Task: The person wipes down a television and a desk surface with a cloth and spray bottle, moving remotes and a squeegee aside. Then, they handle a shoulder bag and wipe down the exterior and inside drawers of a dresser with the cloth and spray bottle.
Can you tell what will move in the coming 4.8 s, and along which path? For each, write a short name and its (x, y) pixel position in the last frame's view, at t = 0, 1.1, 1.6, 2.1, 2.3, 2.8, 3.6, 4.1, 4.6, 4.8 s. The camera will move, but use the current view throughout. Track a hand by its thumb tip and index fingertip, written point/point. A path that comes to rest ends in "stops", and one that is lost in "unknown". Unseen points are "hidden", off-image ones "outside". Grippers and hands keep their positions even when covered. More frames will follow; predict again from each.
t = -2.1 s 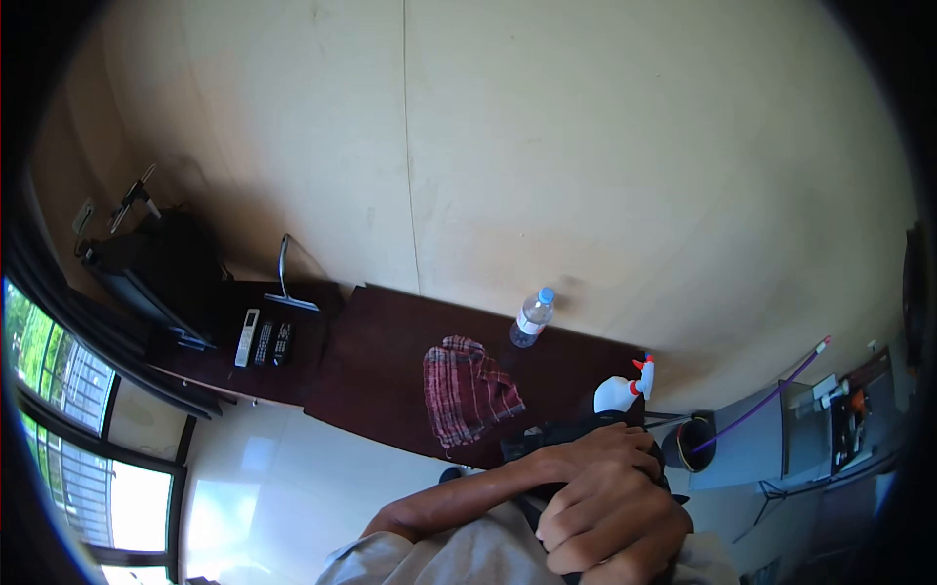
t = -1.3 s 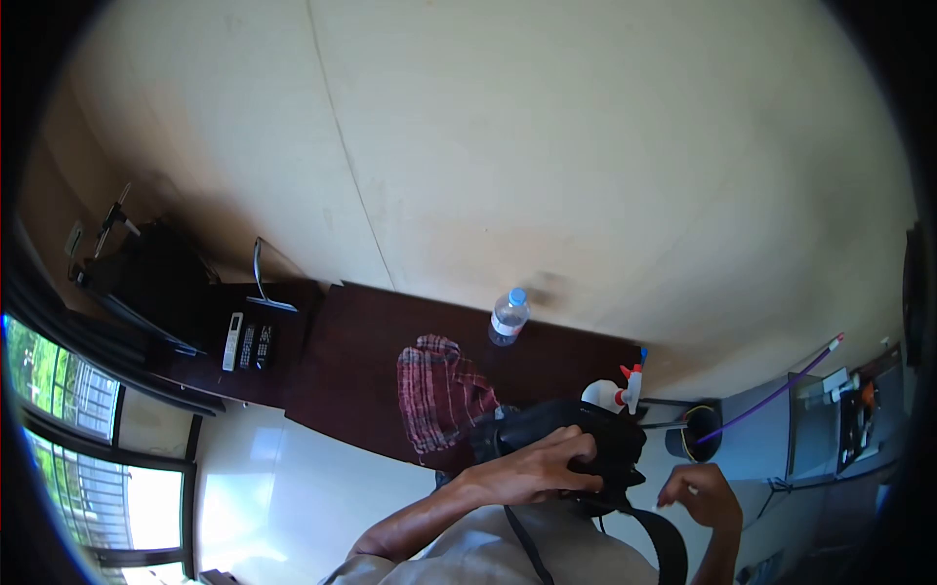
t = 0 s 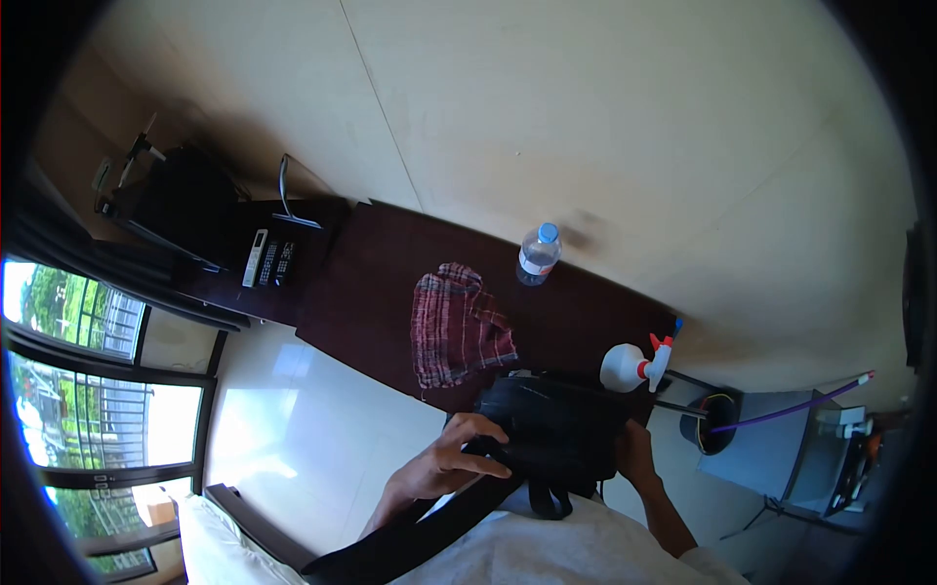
black shoulder bag: (550, 429) (567, 428) (562, 410) (558, 412) (590, 434) (572, 429) (565, 428) (561, 421) (553, 423) (553, 424)
left hand: (489, 479)/(513, 474) (621, 453)/(634, 433) (627, 438)/(638, 429) (622, 437)/(631, 427) (569, 412)/(579, 401) (512, 406)/(514, 397) (498, 399)/(500, 390) (536, 460)/(544, 440) (534, 479)/(532, 462) (535, 479)/(534, 459)
right hand: (619, 435)/(611, 420) (626, 436)/(628, 437) (638, 436)/(635, 435) (629, 440)/(630, 437) (625, 437)/(624, 435) (603, 438)/(603, 419) (597, 430)/(599, 408) (588, 436)/(591, 419) (579, 413)/(577, 410) (579, 421)/(579, 416)

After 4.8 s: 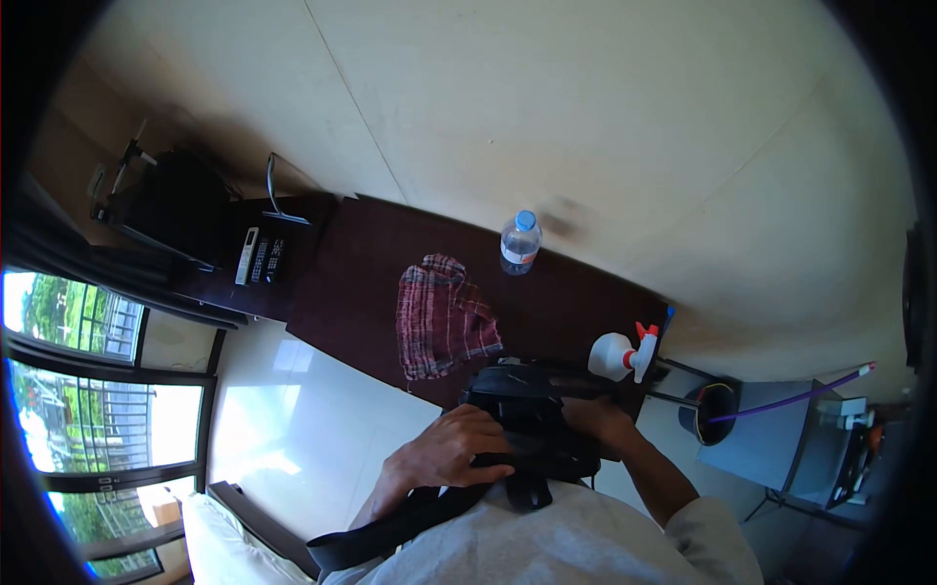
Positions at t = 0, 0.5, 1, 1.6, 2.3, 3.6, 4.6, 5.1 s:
black shoulder bag: (533, 415) (539, 414) (543, 418) (552, 411) (536, 427) (540, 408) (546, 417) (543, 550)
left hand: (509, 472)/(509, 452) (511, 470)/(514, 451) (500, 470)/(513, 443) (472, 396)/(472, 383) (455, 378)/(463, 387) (484, 372)/(484, 361) (479, 415)/(485, 406) (482, 492)/(507, 494)
right hand: (563, 412)/(564, 407) (552, 411)/(552, 402) (547, 409)/(546, 400) (476, 419)/(475, 404) (462, 394)/(473, 381) (521, 490)/(508, 494) outside unknown

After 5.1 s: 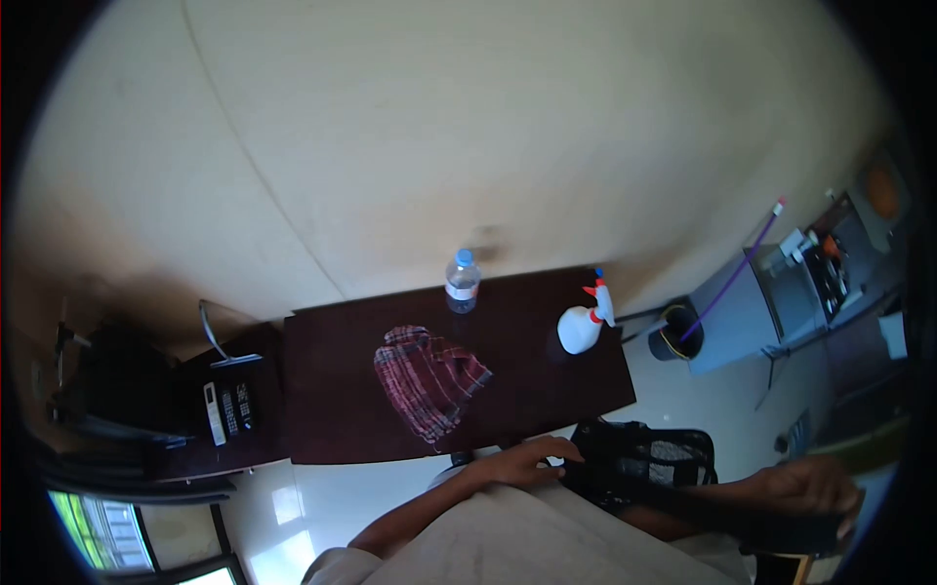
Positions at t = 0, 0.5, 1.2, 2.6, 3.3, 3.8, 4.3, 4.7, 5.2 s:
black shoulder bag: (644, 462) (624, 552) hidden hidden hidden hidden hidden hidden hidden
red plaid cloth: (427, 380) (427, 380) (430, 375) (322, 434) (345, 437) (387, 435) (385, 452) (395, 443) (406, 432)
left hand: (561, 473)/(581, 460) (555, 465)/(570, 448) (445, 367)/(405, 349) (325, 428)/(309, 422) (358, 430)/(330, 421) (405, 434)/(381, 422) (399, 459)/(367, 453) unknown

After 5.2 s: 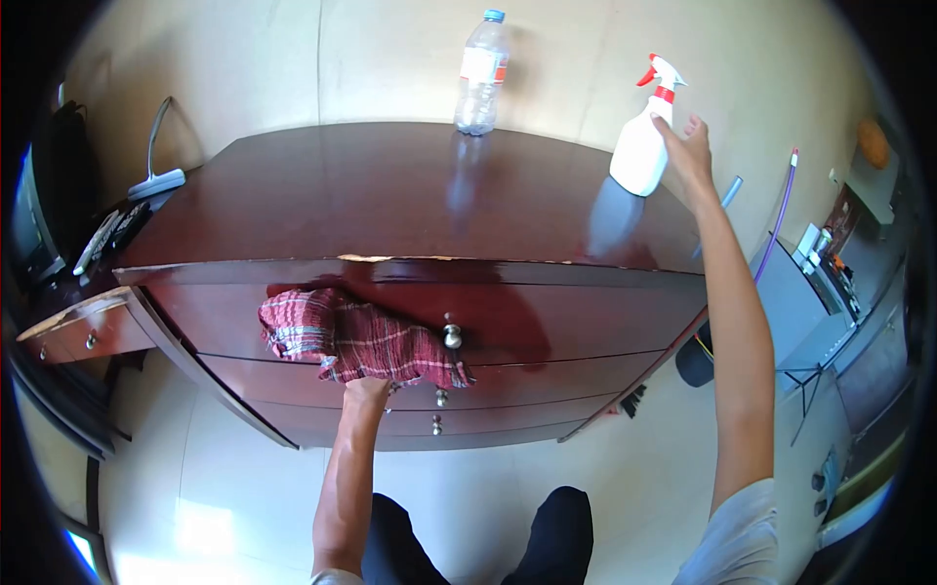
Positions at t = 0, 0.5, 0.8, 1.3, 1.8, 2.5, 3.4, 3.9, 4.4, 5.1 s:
red plaid cloth: (329, 319) (353, 340) (250, 336) (269, 313) (551, 322) (536, 354) (367, 370) (597, 367) (549, 394) (437, 370)
white spray bottle with red trigger: (643, 143) (650, 149) (683, 173) (681, 173) (689, 176) (689, 180) stops
right hand: (655, 116)/(697, 117) (649, 140)/(665, 133) (685, 168)/(703, 154) (678, 181)/(692, 172) (681, 188)/(695, 176) (685, 192)/(692, 178) (684, 188)/(690, 178) (682, 189)/(687, 179) (685, 188)/(684, 180) (702, 179)/(688, 178)

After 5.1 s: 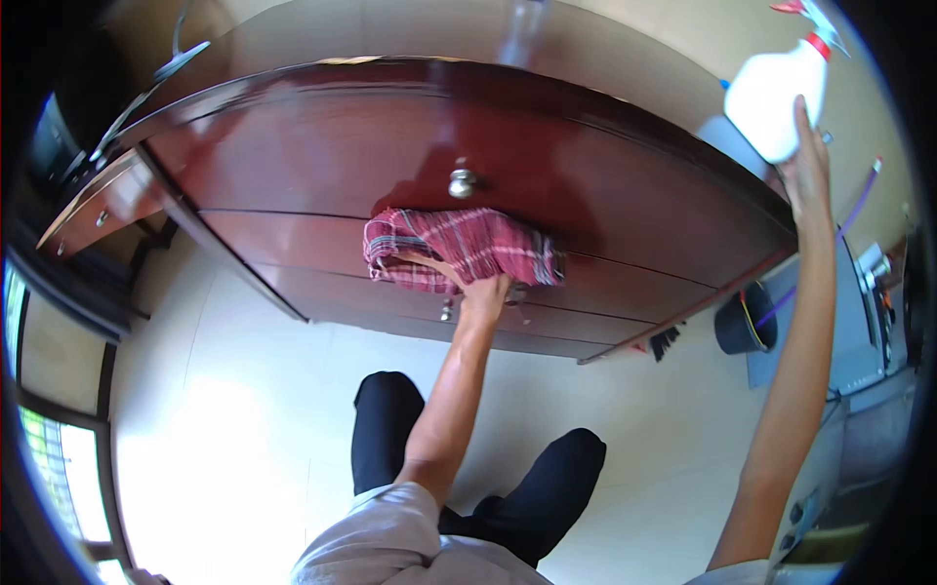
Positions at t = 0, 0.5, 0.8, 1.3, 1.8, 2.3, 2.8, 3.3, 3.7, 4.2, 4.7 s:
red plaid cloth: (460, 249) (253, 242) (234, 238) (261, 251) (403, 278) (562, 313) (617, 328) (475, 329) (437, 328) (602, 336) (441, 300)
left hand: (495, 253)/(469, 226) (284, 221)/(282, 219) (276, 212)/(278, 212) (321, 235)/(327, 236) (455, 271)/(462, 272) (610, 309)/(607, 314) (635, 320)/(627, 318) (514, 336)/(511, 325) (484, 337)/(488, 322) (592, 308)/(611, 293) (461, 285)/(487, 272)
right hand: (799, 99)/(781, 100) (798, 102)/(786, 105) (799, 101)/(789, 102) (797, 100)/(789, 99) (791, 96)/(787, 97) (787, 94)/(775, 99) (785, 98)/(776, 101) stops

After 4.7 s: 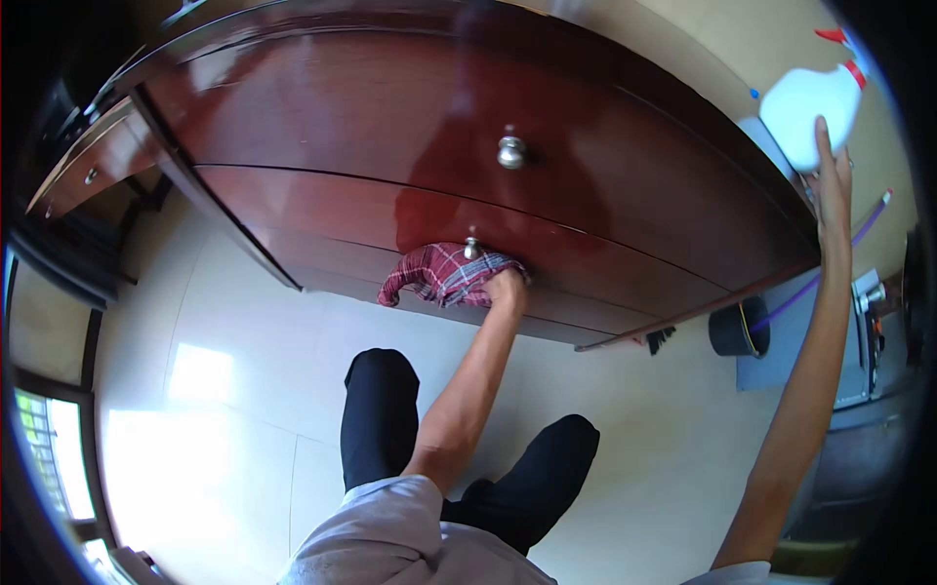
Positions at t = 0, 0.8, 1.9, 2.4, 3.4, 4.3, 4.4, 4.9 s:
red plaid cloth: (451, 275) (325, 272) (309, 281) (478, 324) (413, 294) (463, 310) (462, 318) (447, 407)
dark red wooden drawer with metal knob: (463, 290) (463, 290) (463, 290) (463, 290) (463, 290) (464, 302) (463, 312) (449, 379)
left hand: (473, 261)/(501, 249) (343, 260)/(311, 248) (336, 294)/(313, 289) (466, 308)/(475, 290) (432, 278)/(451, 270) (471, 301)/(487, 310) (473, 311)/(488, 318) (481, 402)/(478, 403)
right hand: (819, 120)/(812, 118) (824, 127)/(820, 126) (839, 131)/(836, 137) (815, 113)/(810, 126) (813, 131)/(812, 131) (821, 124)/(818, 115) (820, 121)/(817, 115) (829, 139)/(830, 132)

